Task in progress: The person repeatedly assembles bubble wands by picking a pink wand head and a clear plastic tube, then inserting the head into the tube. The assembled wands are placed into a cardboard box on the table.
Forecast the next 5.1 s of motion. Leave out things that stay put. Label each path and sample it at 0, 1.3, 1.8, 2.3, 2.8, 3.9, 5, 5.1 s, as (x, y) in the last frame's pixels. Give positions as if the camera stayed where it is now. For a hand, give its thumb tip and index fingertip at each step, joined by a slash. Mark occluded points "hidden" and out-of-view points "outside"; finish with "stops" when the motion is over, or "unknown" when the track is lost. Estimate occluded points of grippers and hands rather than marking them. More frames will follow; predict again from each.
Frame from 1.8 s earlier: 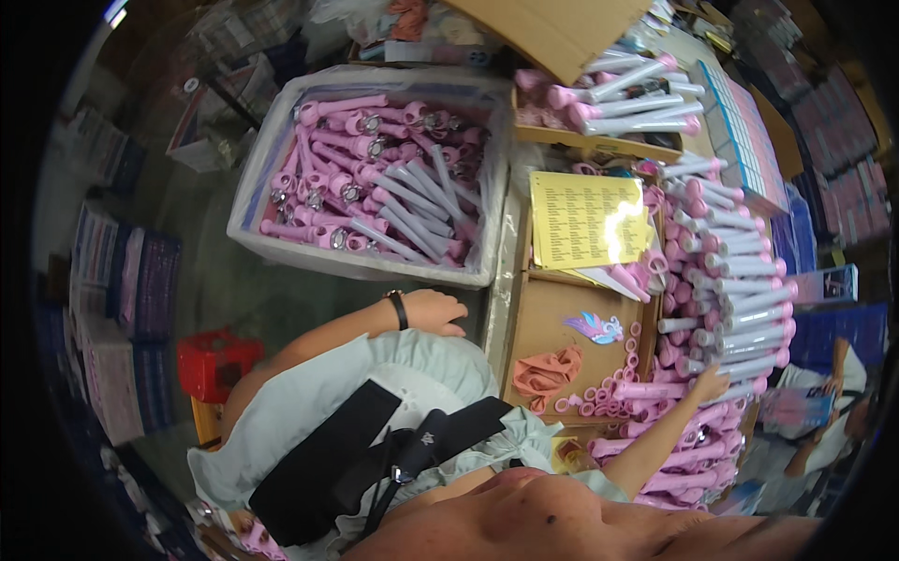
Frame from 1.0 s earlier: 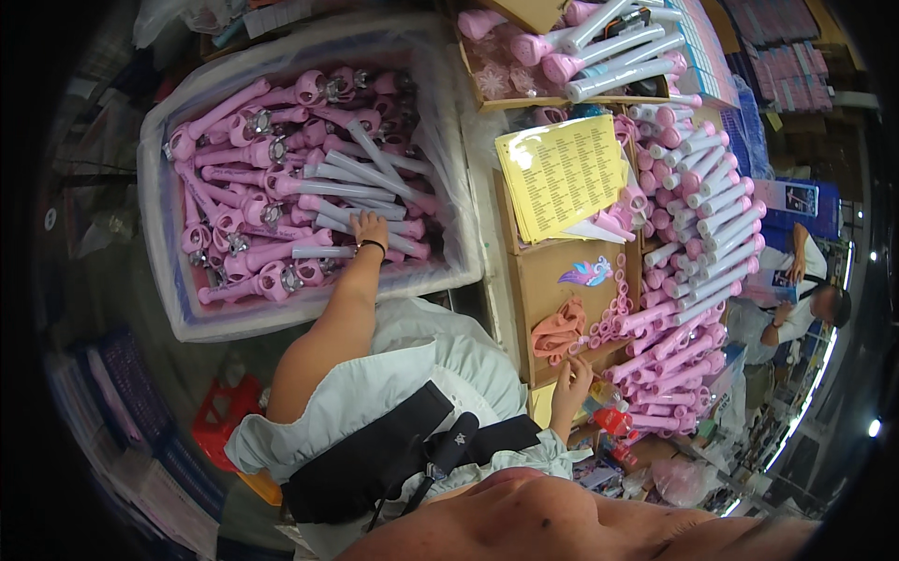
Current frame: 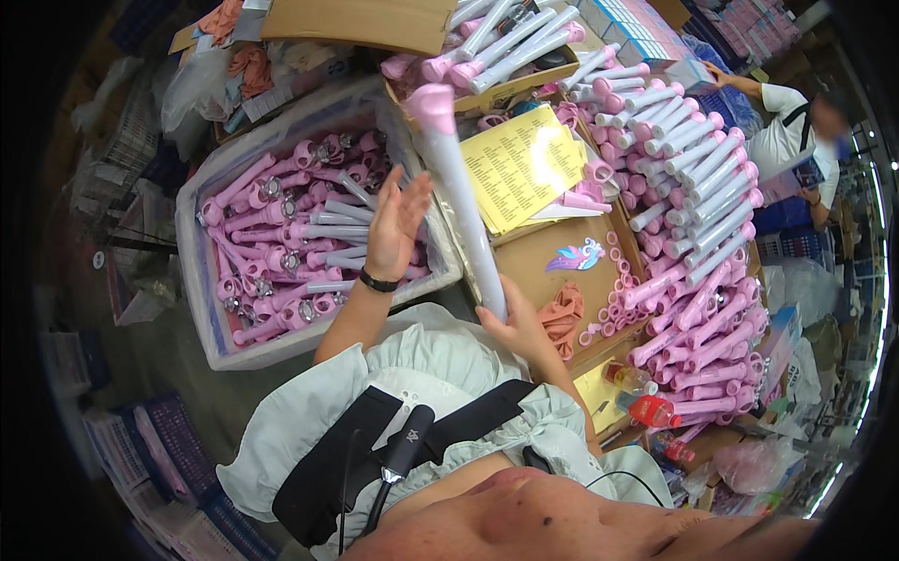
white bubble wand with pink end: (461, 199) (496, 328) (533, 283) (524, 274) (532, 273) (702, 200) (722, 229) (722, 229)
left hand: (387, 185)/(404, 167) (494, 362)/(521, 311) (467, 299)/(459, 228) (444, 272)/(441, 211) (434, 260)/(439, 210) (426, 238)/(443, 230) (369, 290)/(368, 289) (370, 283)/(371, 283)
right hand: (480, 312)/(488, 278) (495, 303)/(498, 280) (619, 308)/(641, 288) (613, 313)/(636, 288) (601, 312)/(643, 288) (665, 244)/(666, 250) (694, 235)/(706, 236) (656, 277)/(662, 278)

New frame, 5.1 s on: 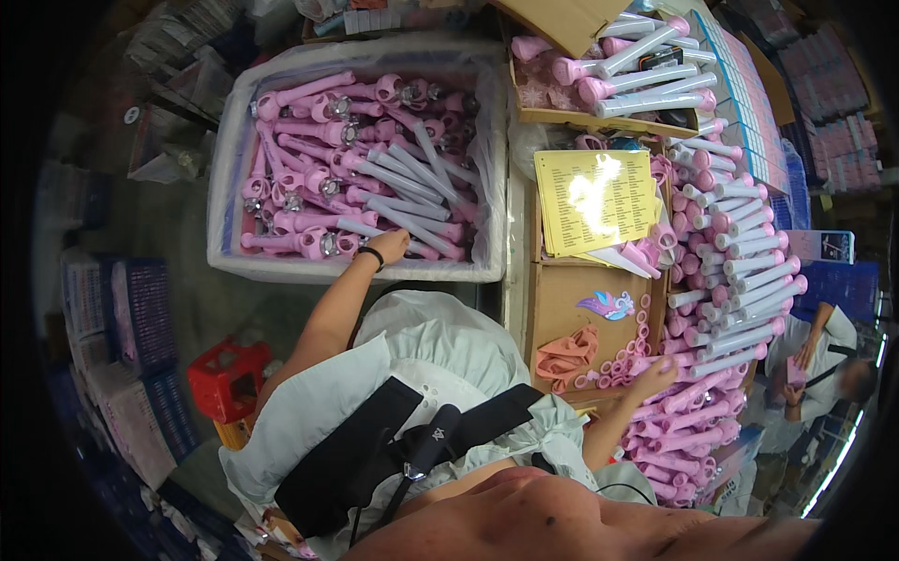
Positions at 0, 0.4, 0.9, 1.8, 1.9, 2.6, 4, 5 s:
white bubble wand with pink end: (416, 230) (416, 230) (411, 227) (441, 220) (451, 218) (504, 231) (517, 204) (612, 338)
left hand: (403, 242)/(403, 242) (421, 236)/(425, 228) (406, 244)/(407, 231) (453, 207)/(447, 204) (459, 204)/(456, 202) (445, 118)/(487, 81) (496, 183)/(552, 225) (552, 312)/(559, 311)
right hand: (668, 356)/(672, 359) (590, 383)/(595, 379) (576, 366)/(580, 360) (518, 306)/(535, 293) (509, 294)/(529, 277) (563, 344)/(545, 325) (509, 334)/(528, 313) (682, 353)/(665, 349)

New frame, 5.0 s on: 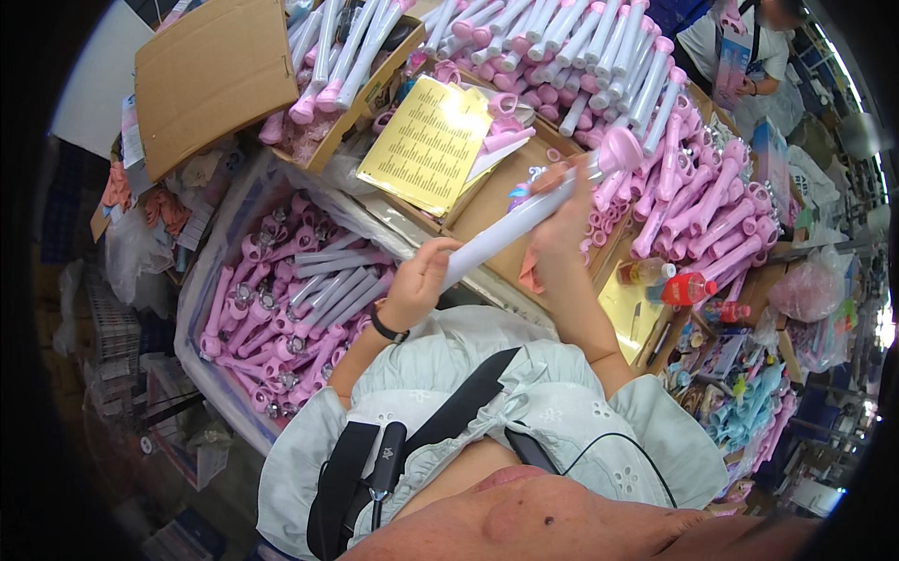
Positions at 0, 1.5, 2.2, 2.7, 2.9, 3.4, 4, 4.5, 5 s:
white bubble wand with pink end: (531, 215) (478, 287) (463, 265) (458, 278) (426, 254) (584, 13) (574, 21) (558, 29) hidden
left hand: (449, 257)/(460, 249) (463, 304)/(442, 238) (430, 245)/(422, 221) (349, 226)/(368, 221) (286, 236)/(305, 211) (292, 301)/(305, 292) (323, 335)/(330, 329) (377, 296)/(376, 295) (406, 291)/(400, 278)
right hand: (578, 159)/(565, 173) (451, 286)/(444, 270) (506, 297)/(506, 285) (518, 324)/(533, 306) (494, 303)/(497, 308) (577, 56)/(584, 38) (567, 49)/(573, 45) (546, 261)/(547, 257) (536, 293)/(536, 287)

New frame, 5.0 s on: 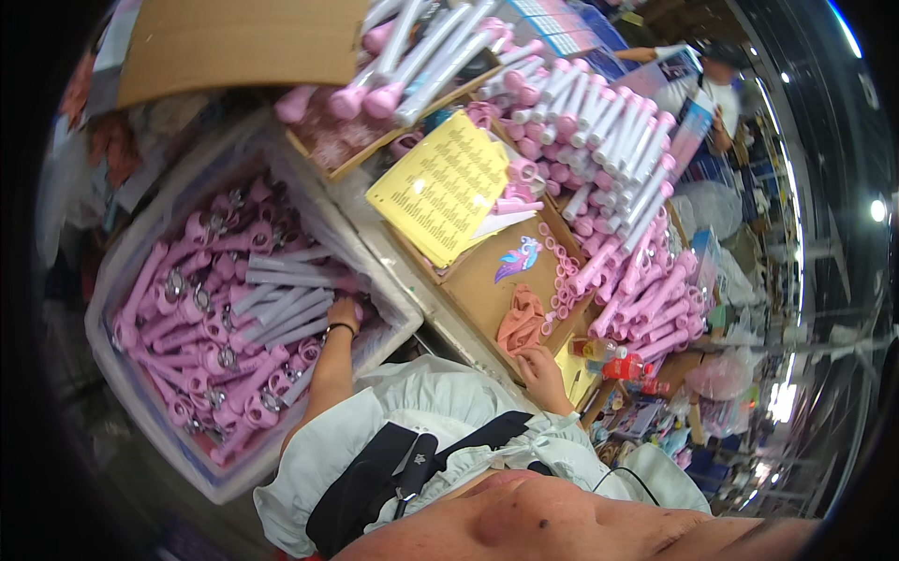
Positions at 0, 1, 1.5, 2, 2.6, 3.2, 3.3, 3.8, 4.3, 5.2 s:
white bubble wand with pink end: (312, 328) (496, 318) (520, 266) (611, 334) (641, 303) (531, 312) (541, 315) (563, 315) (566, 321) (568, 339)
left hand: (355, 318)/(350, 304) (436, 268)/(446, 221) (552, 293)/(549, 283) (539, 352)/(542, 329) (551, 328)/(546, 291) (455, 241)/(503, 220) (453, 253)/(510, 218) (459, 281)/(522, 227) (439, 271)/(512, 230) (542, 346)/(551, 320)
right hand: (522, 361)/(521, 354) (510, 365)/(514, 348) (498, 370)/(485, 359) (638, 317)/(630, 310) (574, 302)/(576, 305) (530, 384)/(528, 350) (550, 387)/(539, 361) (583, 357)/(572, 339) (582, 363)/(575, 339) (513, 339)/(518, 324)

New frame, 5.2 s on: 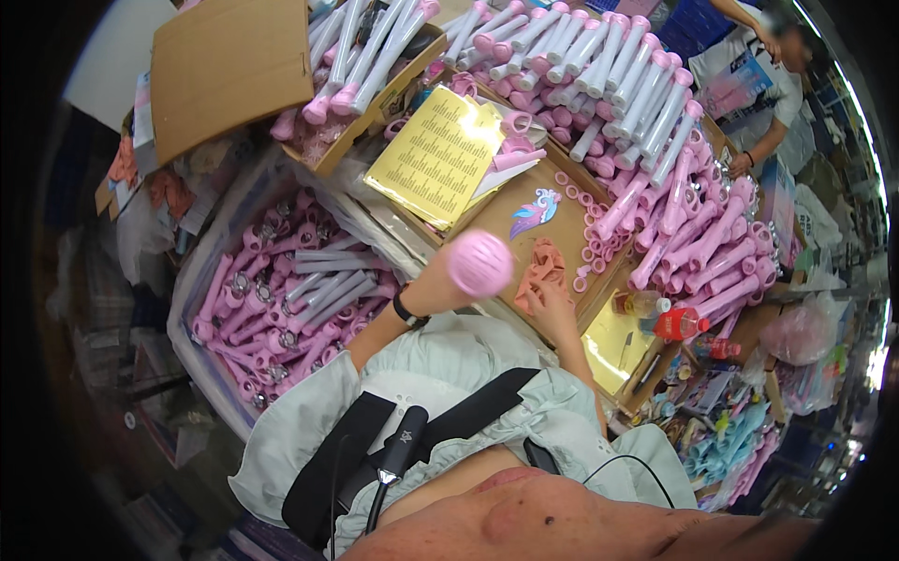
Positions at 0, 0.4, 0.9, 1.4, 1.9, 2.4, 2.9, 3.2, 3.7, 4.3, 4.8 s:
white bubble wand with pink end: (479, 265) (501, 284) (511, 287) (463, 256) (639, 91) (631, 58) (612, 69) (612, 69) (612, 69) hidden hidden
white bubble wand with pink end: hidden hidden hidden hidden hidden hidden (337, 265) (337, 265) (345, 268) (413, 246) (446, 305)
left hand: (499, 286)/(503, 256) (506, 302)/(510, 264) (503, 303)/(514, 274) (462, 254)/(469, 221) (357, 244)/(369, 235) (329, 318)/(336, 310) (356, 300)/(353, 303) (389, 274)/(388, 268) (375, 287)/(371, 278) (367, 272)/(343, 240) (391, 234)/(396, 277)
right hand: (525, 294)/(532, 279) (522, 291)/(530, 279) (540, 286)/(535, 263) (491, 306)/(487, 282) (616, 138)/(627, 134) (633, 80)/(650, 77) (615, 127)/(623, 117) (605, 233)/(610, 220) (567, 285)/(570, 273) (444, 302)/(449, 272) (499, 353)/(505, 331)

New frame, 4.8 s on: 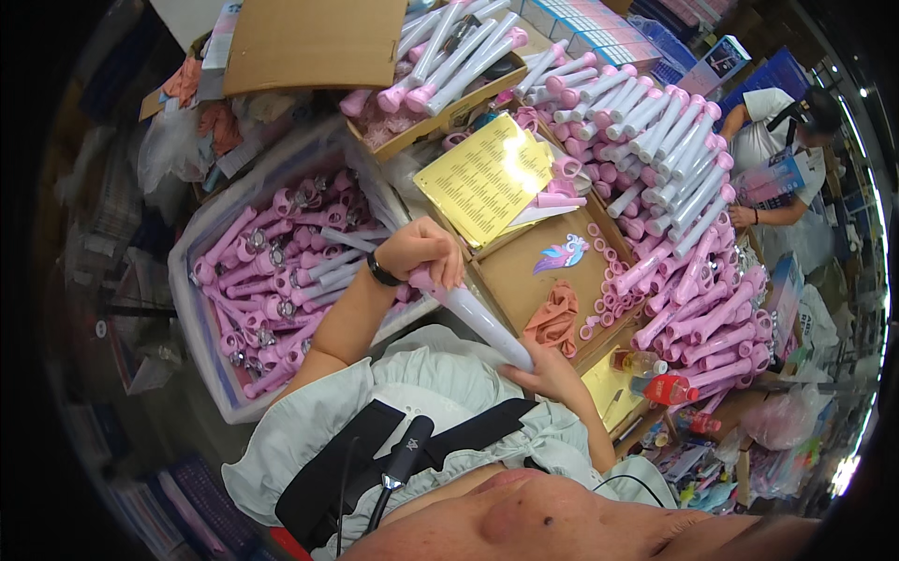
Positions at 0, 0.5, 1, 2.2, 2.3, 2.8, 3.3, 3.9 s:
white bubble wand with pink end: (472, 311) (473, 268) (460, 260) (563, 238) (576, 262) (611, 287) (604, 293) (592, 297)
left hand: (448, 228)/(438, 270) (407, 196)/(463, 191) (356, 181)/(420, 174) (525, 289)/(520, 271) (527, 306)/(527, 277) (500, 311)/(508, 328) (502, 337)/(502, 347) (508, 308)/(522, 306)
right hand: (504, 372)/(513, 354) (496, 333)/(507, 319) (506, 345)/(520, 318) (551, 267)/(553, 250) (564, 260)/(563, 245) (666, 272)/(653, 252) (648, 273)/(635, 252) (633, 278)/(624, 265)

